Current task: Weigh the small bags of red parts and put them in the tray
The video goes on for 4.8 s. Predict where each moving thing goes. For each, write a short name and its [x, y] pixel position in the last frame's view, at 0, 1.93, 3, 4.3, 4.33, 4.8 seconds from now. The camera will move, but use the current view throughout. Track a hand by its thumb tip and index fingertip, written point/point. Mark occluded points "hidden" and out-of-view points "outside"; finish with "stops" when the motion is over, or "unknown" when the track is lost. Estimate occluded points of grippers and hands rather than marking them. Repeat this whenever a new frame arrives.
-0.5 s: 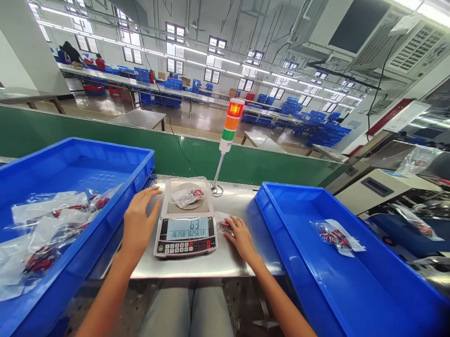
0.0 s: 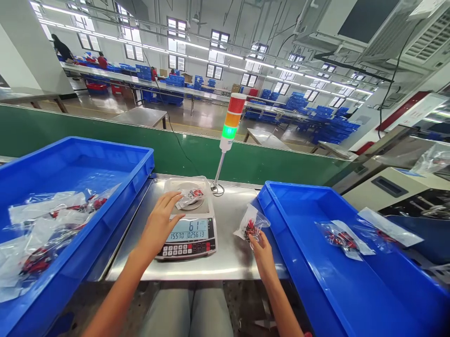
small bag of red parts: [251, 226] [189, 195] hidden hidden hidden hidden
small bag of red parts: [342, 239] [313, 205] [189, 192] stops
small bag of red parts: hidden hidden [324, 225] [246, 223] [248, 224] [259, 212]
left hand: [183, 208]/[186, 196] [184, 200]/[188, 201] [141, 240]/[142, 233] [181, 207]/[184, 207] [183, 205]/[186, 205] [207, 196]/[212, 195]
right hand: [249, 233]/[250, 228] [309, 218]/[312, 210] [319, 221]/[335, 220] [247, 232]/[248, 222] [247, 232]/[250, 222] [269, 211]/[270, 208]

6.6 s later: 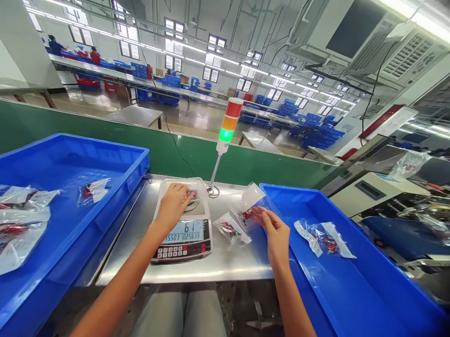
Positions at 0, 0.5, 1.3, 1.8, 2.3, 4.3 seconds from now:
small bag of red parts: [250, 207] [192, 178] [186, 197] [188, 197] [71, 177] hidden
small bag of red parts: [188, 196] [138, 166] [56, 220] [56, 220] hidden hidden
small bag of red parts: [231, 228] [231, 228] [239, 229] [249, 237] [185, 195] [185, 196]
left hand: [192, 194]/[191, 197] [126, 159]/[127, 162] [172, 205]/[174, 205] [192, 200]/[197, 198] [43, 180]/[47, 185] unknown
right hand: [262, 210]/[257, 208] [204, 177]/[198, 177] [241, 230]/[241, 225] [259, 237]/[255, 234] [196, 190]/[190, 190] [273, 205]/[274, 195]

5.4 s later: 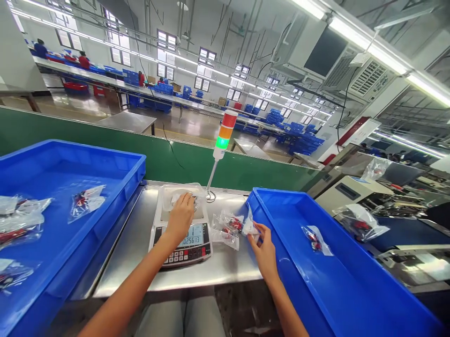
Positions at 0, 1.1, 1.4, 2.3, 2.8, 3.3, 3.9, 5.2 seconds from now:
small bag of red parts: [181, 198] [42, 251] [42, 251] hidden hidden hidden hidden hidden
small bag of red parts: [247, 225] [186, 202] [189, 200] [156, 173] [91, 201] [65, 246] [65, 246] hidden
small bag of red parts: [225, 236] [224, 235] [232, 240] [190, 195] [183, 201] [183, 200] [182, 201] hidden
small bag of red parts: [232, 222] [232, 222] [232, 222] [232, 222] [230, 219] [236, 227] [238, 220] [178, 201]
left hand: [191, 207]/[196, 202] [166, 210]/[169, 207] [181, 208]/[183, 206] [140, 168]/[136, 166] [92, 199]/[90, 198] [177, 203]/[180, 203] [196, 195]/[199, 193] unknown
right hand: [249, 233]/[253, 224] [225, 247]/[227, 235] [238, 248]/[235, 239] [209, 202]/[206, 195] [227, 223]/[228, 214] [242, 233]/[244, 227] [242, 226]/[240, 227] [304, 251]/[325, 250]

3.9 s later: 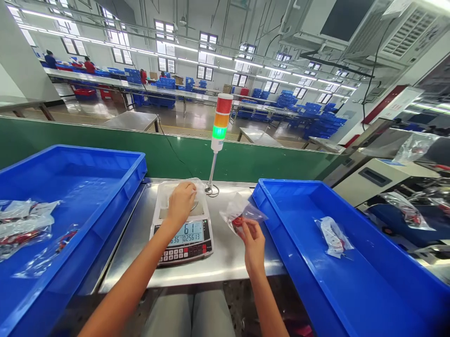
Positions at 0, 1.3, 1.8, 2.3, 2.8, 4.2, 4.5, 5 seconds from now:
small bag of red parts: [240, 215] [179, 197] [179, 197] [179, 197] [180, 199] [187, 178] [179, 194] [178, 202]
small bag of red parts: hidden [334, 235] [331, 229] [327, 220] [249, 219] [245, 256] [245, 256] [231, 233]
small bag of red parts: hidden hidden hidden [329, 223] [251, 221] [228, 247] stops
small bag of red parts: hidden hidden hidden [324, 216] [246, 215] [219, 227] stops
right hand: [243, 223]/[242, 223] [317, 246]/[343, 245] [311, 231]/[349, 227] [332, 224]/[331, 223] [260, 228]/[250, 215] [201, 164]/[201, 171] [199, 182]/[197, 179] [233, 248]/[229, 225]

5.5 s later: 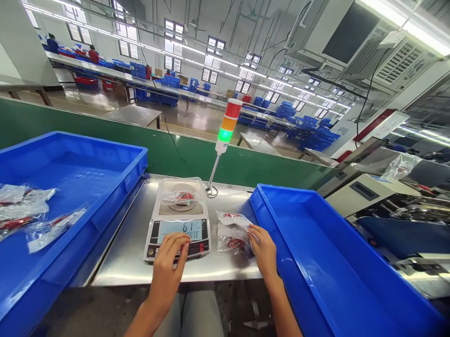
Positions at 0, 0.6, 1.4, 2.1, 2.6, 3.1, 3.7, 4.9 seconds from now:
small bag of red parts: [181, 198] [181, 198] [181, 198] [96, 163] hidden hidden hidden hidden
small bag of red parts: [234, 222] [241, 238] [237, 232] [184, 190] [182, 197] [182, 197] [182, 197] [141, 179]
small bag of red parts: [232, 243] [232, 243] [232, 243] [232, 243] [228, 239] [242, 232] [224, 260] [178, 200]
left hand: [185, 245]/[191, 245] [227, 253]/[222, 244] [188, 226]/[193, 225] [71, 154]/[75, 157] [121, 204]/[121, 201] [178, 240]/[182, 241] [224, 274]/[223, 270] [129, 172]/[127, 175]
right hand: [250, 233]/[245, 231] [255, 228]/[251, 223] [253, 228]/[248, 229] [196, 177]/[189, 179] [229, 230]/[227, 225] [241, 230]/[239, 231] [236, 247]/[235, 237] [181, 217]/[180, 197]

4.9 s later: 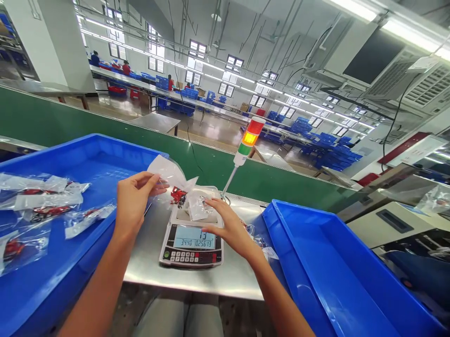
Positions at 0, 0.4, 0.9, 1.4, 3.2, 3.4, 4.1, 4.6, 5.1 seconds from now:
small bag of red parts: [172, 183] [197, 218] [197, 226] [202, 267] [203, 203] [203, 203] [195, 181] [81, 192] [79, 216]
small bag of red parts: [250, 231] [250, 231] [250, 231] [250, 231] [237, 224] [236, 222] [239, 185] [201, 201] [201, 201]
small bag of red parts: [266, 250] [266, 250] [266, 250] [266, 250] [266, 250] [266, 250] [266, 250] [266, 250] [256, 250]
left hand: [164, 176]/[160, 178] [192, 208]/[187, 213] [188, 222]/[185, 221] [189, 248]/[188, 259] [156, 204]/[156, 202] [171, 214]/[171, 210] [186, 179]/[189, 182] [97, 183]/[93, 175] [182, 205]/[182, 201]
right hand: [202, 223]/[201, 203] [219, 223]/[223, 233] [220, 227]/[219, 240] [226, 254]/[222, 258] [236, 235]/[239, 221] [242, 233]/[238, 221] [243, 196]/[239, 193] [221, 211]/[212, 203] [252, 256]/[254, 244]

